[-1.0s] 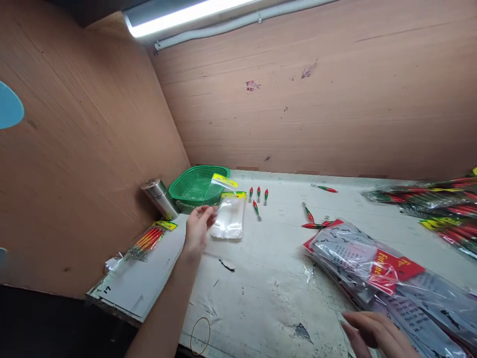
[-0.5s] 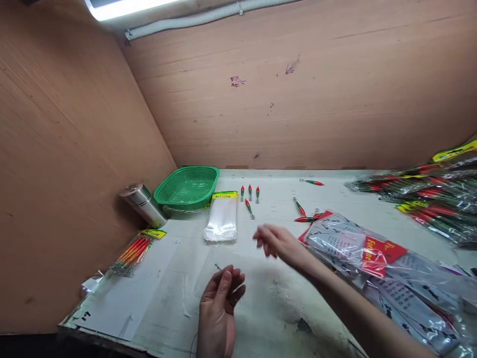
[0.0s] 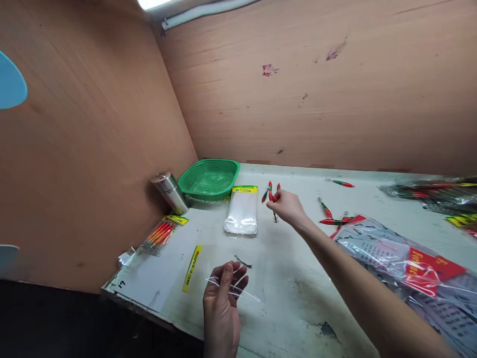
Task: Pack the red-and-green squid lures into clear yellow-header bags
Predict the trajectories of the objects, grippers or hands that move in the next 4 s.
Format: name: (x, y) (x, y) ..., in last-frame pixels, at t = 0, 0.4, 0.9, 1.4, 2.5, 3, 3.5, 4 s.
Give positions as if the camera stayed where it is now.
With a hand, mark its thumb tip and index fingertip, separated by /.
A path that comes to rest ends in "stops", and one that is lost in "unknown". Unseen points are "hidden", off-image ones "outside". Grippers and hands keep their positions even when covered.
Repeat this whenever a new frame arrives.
clear yellow-header bag: (220, 277) (237, 274) (244, 273) (242, 275) (272, 277) (280, 278) (268, 274) (251, 273)
red-and-green squid lure: (273, 204) (299, 265) (312, 266) (313, 273) (307, 277) (292, 279) (270, 273) (251, 270)
red-and-green squid lure: (265, 195) (290, 243) stops
left hand: (232, 266)/(228, 267) (245, 258)/(242, 261) (251, 259)/(247, 261) (250, 261)/(247, 263) (285, 275)/(289, 270) (278, 269)/(284, 257) (269, 264)/(279, 260) (251, 261)/(260, 252)
right hand: (269, 204)/(272, 206) (293, 255)/(306, 264) (304, 267)/(312, 271) (333, 291)/(334, 286) (341, 312)/(332, 298) (332, 310)/(322, 309) (333, 303)/(326, 302) (301, 244)/(298, 249)

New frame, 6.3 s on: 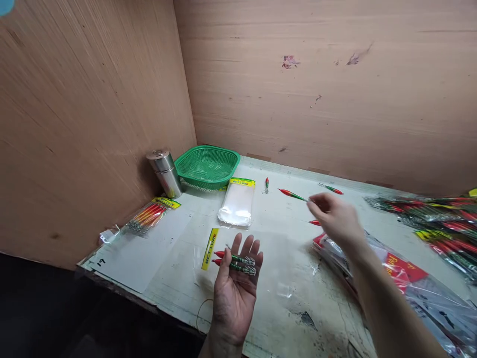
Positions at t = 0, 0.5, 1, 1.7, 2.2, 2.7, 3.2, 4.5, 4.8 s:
clear yellow-header bag: (238, 261) (252, 265) (252, 263) (225, 266) (245, 263) (255, 266) (262, 270) (208, 233) (215, 234)
red-and-green squid lure: (234, 266) (248, 270) (246, 273) (222, 276) (241, 272) (251, 279) (257, 283) (210, 241) (210, 241)
red-and-green squid lure: (236, 258) (249, 261) (248, 264) (224, 269) (243, 264) (253, 271) (260, 275) (211, 236) (211, 236)
red-and-green squid lure: (294, 195) (286, 260) (252, 257) (227, 260) (247, 256) (257, 263) (263, 266) (213, 232) (213, 232)
red-and-green squid lure: (267, 184) (267, 184) (267, 184) (275, 195) (288, 262) (273, 261) (270, 257) (215, 227) (215, 227)
left hand: (229, 252)/(239, 237) (244, 252)/(256, 238) (244, 252)/(252, 237) (223, 256)/(228, 241) (242, 254)/(245, 239) (252, 257)/(256, 245) (259, 261)/(263, 248) (172, 260)/(164, 248) unknown
right hand: (309, 205)/(307, 203) (319, 282)/(312, 270) (312, 258)/(304, 245) (283, 194)/(283, 196) (317, 286)/(314, 271) (306, 283)/(302, 272) (308, 275)/(304, 275) (232, 242)/(235, 237) (420, 336)/(408, 341)

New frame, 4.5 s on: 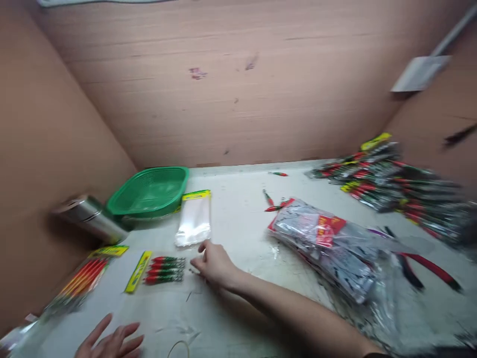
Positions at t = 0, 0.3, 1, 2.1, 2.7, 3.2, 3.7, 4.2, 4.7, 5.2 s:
clear yellow-header bag: (160, 271) (169, 267) stops
large plastic bag of lure packets: (328, 244) (328, 244) (332, 248) (369, 256) (369, 256) (369, 256) (369, 256) (331, 256) (345, 263) (363, 272)
red-header lure packet: hidden hidden hidden (333, 212) (289, 199) (262, 187) (232, 153) hidden hidden hidden
right hand: (194, 266)/(197, 258) (339, 284)/(335, 291) (342, 241)/(325, 243) (335, 182)/(320, 186) (324, 208)/(323, 220) (314, 186)/(311, 196) (366, 203)/(360, 210) (345, 268)/(339, 247) (353, 218)/(362, 223) (436, 219)/(392, 200)

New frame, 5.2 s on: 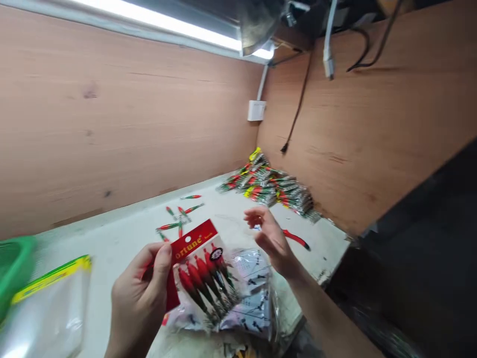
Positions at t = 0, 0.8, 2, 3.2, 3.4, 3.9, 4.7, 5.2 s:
large plastic bag of lure packets: (242, 298) (242, 298) (242, 298) (242, 298) (214, 291) (205, 318) stops
red-header lure packet: (203, 276) (177, 317) (164, 294) (32, 238) hidden hidden hidden hidden
red-header lure packet: hidden hidden hidden hidden (222, 286) (201, 283) (176, 322) (181, 350)
left hand: (173, 249)/(174, 253) (165, 321)/(162, 312) (146, 282)/(155, 273) (32, 236)/(44, 218) (173, 304)/(173, 282) (184, 270)/(182, 281) (156, 353)/outside outside
right hand: (249, 236)/(240, 218) (218, 278)/(207, 294) (219, 252)/(225, 254) (220, 288)/(221, 289) (238, 291)/(231, 286) (232, 261)/(226, 256) (211, 262)/(200, 262) (195, 280)/(204, 283)

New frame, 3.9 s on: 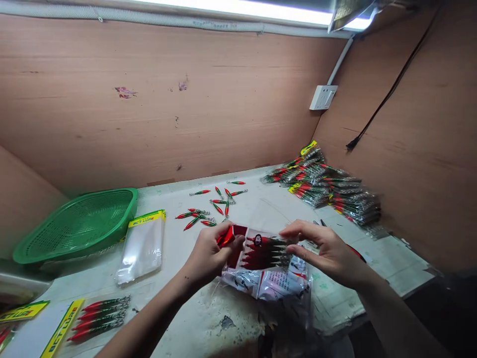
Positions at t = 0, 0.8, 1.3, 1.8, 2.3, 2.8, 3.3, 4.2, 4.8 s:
large plastic bag of lure packets: (272, 280) (272, 280) (272, 280) (272, 280) (272, 280) (256, 260) (250, 261) stops
red-header lure packet: (257, 251) (238, 271) (242, 292) (202, 219) (158, 200) hidden hidden hidden hidden
red-header lure packet: hidden hidden hidden hidden hidden hidden (266, 273) (237, 293) (226, 301)
left hand: (245, 235)/(240, 244) (224, 285)/(230, 295) (224, 313)/(228, 321) (192, 213)/(186, 219) (154, 198)/(156, 192) (221, 279)/(223, 268) (252, 276)/(255, 269) (212, 319)/(218, 313) (197, 330)/(206, 323)
right hand: (287, 242)/(280, 237) (269, 236)/(257, 234) (255, 245)/(259, 251) (232, 207)/(232, 208) (270, 262)/(276, 268) (257, 285)/(251, 285) (305, 269)/(297, 264) (266, 244)/(259, 256) (248, 270)/(250, 273)

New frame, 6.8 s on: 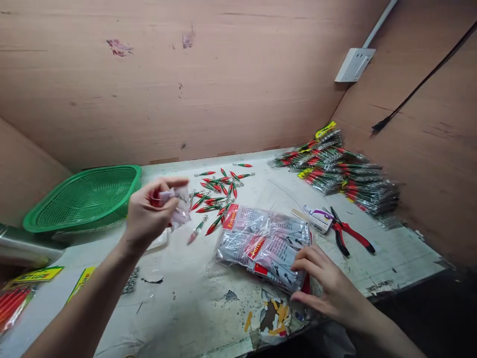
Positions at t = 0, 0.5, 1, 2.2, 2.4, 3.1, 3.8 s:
large plastic bag of lure packets: (265, 247) (269, 240) (269, 240) (269, 240) (263, 242) (283, 269) (283, 269)
red-header lure packet: (274, 257) (277, 270) (255, 315) (216, 230) (211, 218) hidden hidden
red-header lure packet: hidden hidden hidden (274, 268) (270, 259) (240, 229) (241, 258)
left hand: (177, 200)/(167, 207) (262, 292)/(270, 255) (236, 333)/(246, 326) unknown
right hand: (291, 281)/(292, 269) (294, 291)/(285, 267) (275, 273)/(271, 273) (262, 241)/(265, 248) (263, 264)/(261, 264) (284, 236)/(275, 226) (265, 247)/(261, 251)

